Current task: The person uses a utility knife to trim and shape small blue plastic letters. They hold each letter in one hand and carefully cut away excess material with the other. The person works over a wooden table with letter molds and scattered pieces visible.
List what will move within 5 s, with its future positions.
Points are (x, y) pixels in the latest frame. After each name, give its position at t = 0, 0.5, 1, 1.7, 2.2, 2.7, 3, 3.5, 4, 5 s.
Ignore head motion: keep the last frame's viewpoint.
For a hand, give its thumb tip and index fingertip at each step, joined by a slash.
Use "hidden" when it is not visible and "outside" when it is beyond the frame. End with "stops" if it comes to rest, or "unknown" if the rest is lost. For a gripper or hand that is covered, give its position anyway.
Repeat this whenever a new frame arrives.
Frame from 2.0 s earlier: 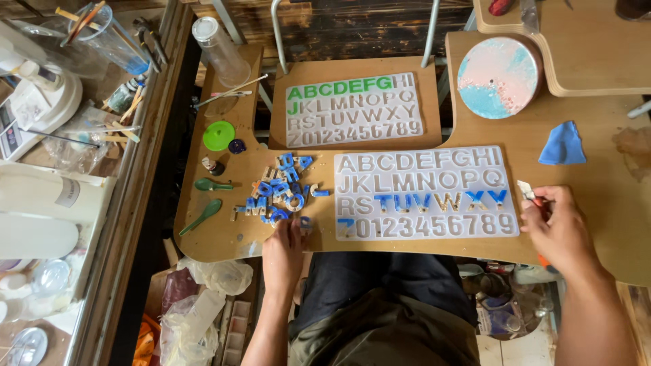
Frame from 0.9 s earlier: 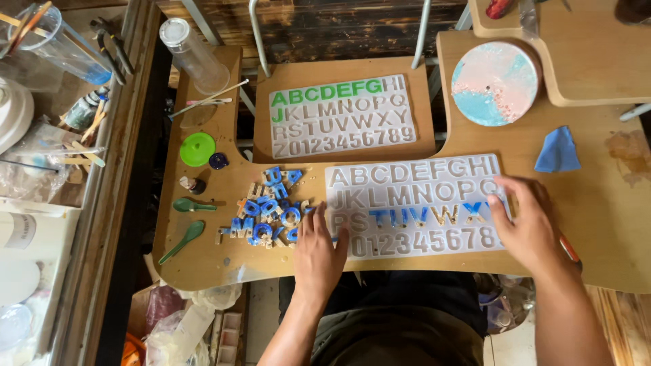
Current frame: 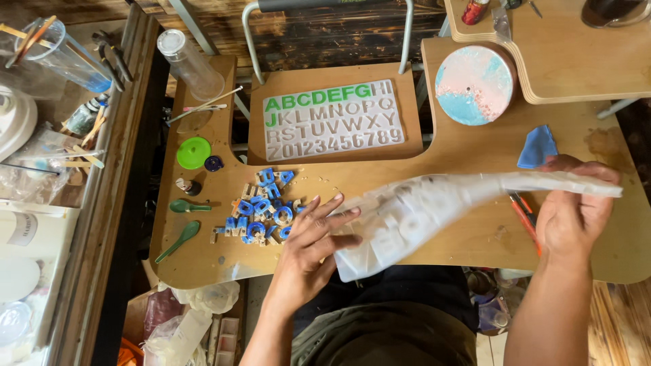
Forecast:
white silicone alphabet mold with blue letters: (448, 203) (447, 207) (404, 198) (407, 192) (406, 194) (408, 195) (411, 194) (408, 195) (408, 193) (403, 200)
blue resin letter T: (369, 213) (369, 213) (369, 213) (369, 213) (369, 213) (375, 207) (373, 208) (371, 209) (371, 210) (389, 208)
left hand: (336, 243)/(359, 243) (330, 230)/(335, 217) (341, 186)/(330, 189) (360, 202)/(340, 180) (361, 201)/(360, 197) (367, 204)/(361, 211) (367, 199)/(344, 205) (367, 197)/(362, 196) (365, 198)/(355, 206) (356, 220)/(359, 215)
right hand: (564, 176)/(579, 176) (538, 182)/(547, 174) (476, 166)/(490, 141) (372, 225)/(372, 200) (372, 223)/(373, 199) (371, 227)/(380, 214) (369, 225)/(383, 227) (371, 226)/(383, 221) (372, 213)/(372, 209) (398, 211)/(397, 201)

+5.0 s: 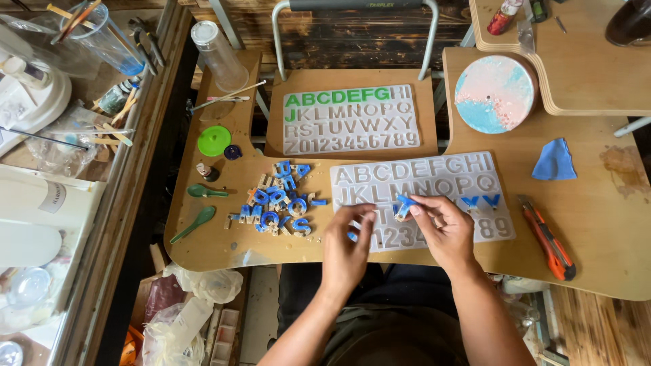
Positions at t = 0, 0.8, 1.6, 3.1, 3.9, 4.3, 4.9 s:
orange utility knife: (547, 239) (547, 239) (547, 239) (425, 234) (429, 245) (412, 262) (410, 265)
blue resin letter T: (404, 206) (393, 226) (370, 222) (383, 234) (366, 234) (373, 245) (380, 250)
left hand: (372, 214)/(375, 210) (393, 251)/(387, 215) (369, 224)/(368, 223) (382, 247)/(389, 210) (358, 234)/(362, 255) (396, 279)/(372, 239) (392, 270)/(380, 246)
right hand: (413, 209)/(412, 199) (403, 229)/(400, 219) (436, 220)/(441, 204) (396, 233)/(392, 230) (412, 248)/(413, 238) (401, 272)/(390, 245) (399, 271)/(393, 248)

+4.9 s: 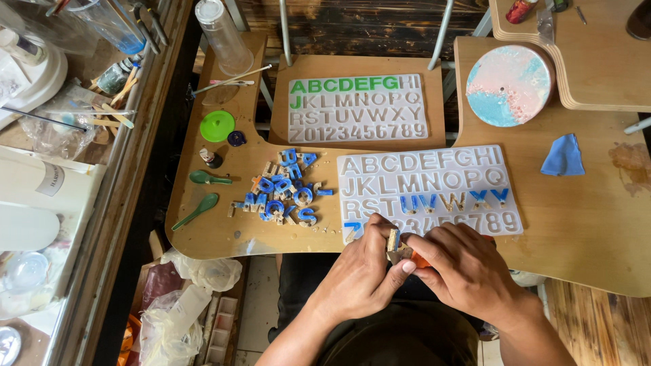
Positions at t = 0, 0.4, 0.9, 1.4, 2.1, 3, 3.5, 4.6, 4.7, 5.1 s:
orange utility knife: (423, 258) (424, 256) (424, 256) (426, 257) (428, 256) (459, 256) (460, 258) (468, 247) stops
blue resin letter T: (394, 242) (393, 245) (392, 247) (392, 247) (392, 251) (396, 251) (403, 261) (416, 241) stops
left hand: (409, 263)/(395, 239) (409, 261)/(392, 239) (408, 259)/(391, 240) (411, 260)/(392, 237) (411, 261)/(390, 248) (380, 240)/(393, 271) (388, 248)/(400, 278) (404, 256)/(410, 246) (405, 253)/(416, 252) (405, 255)/(404, 258)
right hand: (413, 264)/(408, 240) (410, 262)/(410, 238) (404, 261)/(411, 234) (414, 264)/(411, 238) (407, 261)/(414, 236) (436, 258)/(436, 204) (429, 251)/(431, 255) (435, 237)/(434, 233) (437, 236)/(435, 233) (431, 239)/(427, 235)

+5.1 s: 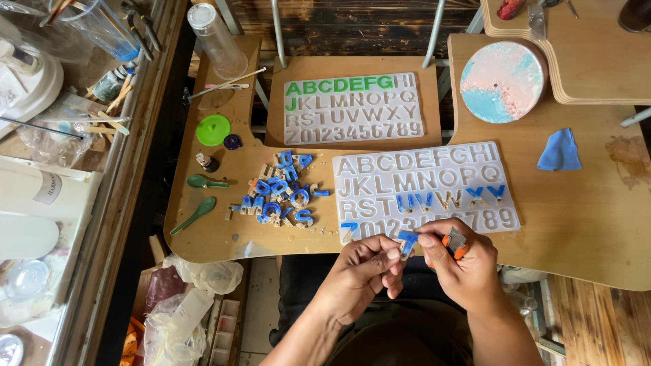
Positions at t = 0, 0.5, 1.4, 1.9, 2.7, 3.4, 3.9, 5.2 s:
orange utility knife: (457, 245) (450, 243) (443, 241) (445, 249) (429, 262) (427, 264) stops
blue resin letter T: (407, 243) (404, 248) (389, 223) (394, 248) (402, 261) stops
left hand: (399, 254)/(398, 257) (396, 260)/(401, 260) (375, 229)/(374, 236) (400, 258)/(395, 239) (415, 268)/(416, 240) (415, 271)/(414, 242) (412, 270)/(411, 241) (412, 273)/(408, 246)
right hand: (425, 237)/(421, 234) (420, 238)/(417, 238) (409, 239)/(408, 231) (416, 244)/(406, 232) (425, 270)/(418, 274) (423, 271)/(406, 254) (422, 270)/(403, 253) (422, 272)/(427, 273)

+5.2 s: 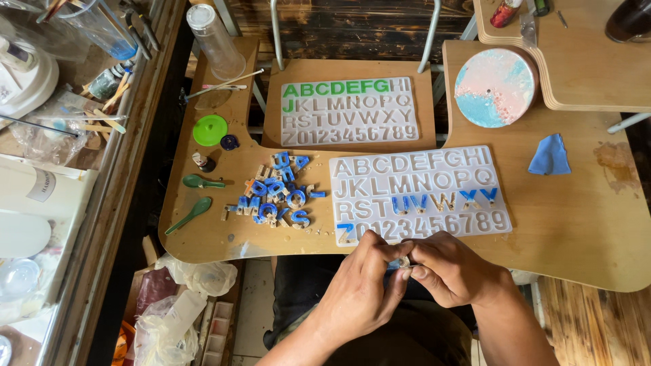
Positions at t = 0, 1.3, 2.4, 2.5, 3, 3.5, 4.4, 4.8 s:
orange utility knife: (417, 264) (443, 267) (453, 265) (454, 265) (435, 250) (431, 248) (441, 240) (432, 243)
blue resin letter T: (399, 262) (401, 267) (410, 268) (410, 267) (404, 247) (391, 243) (407, 254) (397, 254)
left hand: (406, 272)/(402, 246) (413, 278)/(403, 253) (412, 290)/(409, 251) (414, 296)/(410, 257) (408, 269)/(397, 242) (401, 255)/(385, 230) (388, 260)/(414, 240) (393, 265)/(418, 246)
right hand: (416, 271)/(420, 272) (424, 277)/(422, 252) (431, 268)/(434, 252) (432, 267)/(431, 250) (419, 240)/(414, 228) (408, 238)/(406, 240) (411, 241)/(408, 233) (404, 246)/(408, 233)

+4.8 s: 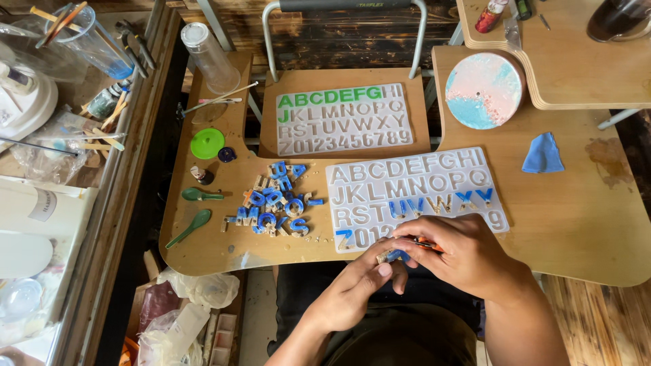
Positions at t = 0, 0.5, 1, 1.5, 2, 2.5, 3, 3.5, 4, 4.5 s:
orange utility knife: (425, 244) (423, 253) (428, 252) (418, 270) (418, 271) (419, 272) (420, 270) (417, 270) (415, 265) (413, 261)
blue resin letter T: (392, 256) (385, 256) (382, 256) (382, 257) (384, 261) (383, 261) (385, 262) (384, 260) (386, 253) (381, 246)
left hand: (387, 267)/(412, 248) (375, 267)/(406, 241) (384, 273)/(392, 242) (401, 283)/(387, 241) (399, 286)/(389, 248) (397, 285)/(387, 246) (399, 287)/(389, 251) (395, 281)/(387, 247) (393, 268)/(387, 238) (389, 256)/(382, 237)
right hand: (398, 248)/(401, 235) (397, 249)/(391, 236) (408, 267)/(412, 236) (408, 281)/(393, 260) (405, 285)/(393, 264) (401, 285)/(391, 261) (404, 286)/(394, 260) (403, 279)/(394, 255) (402, 267)/(395, 246) (399, 260)/(393, 241)

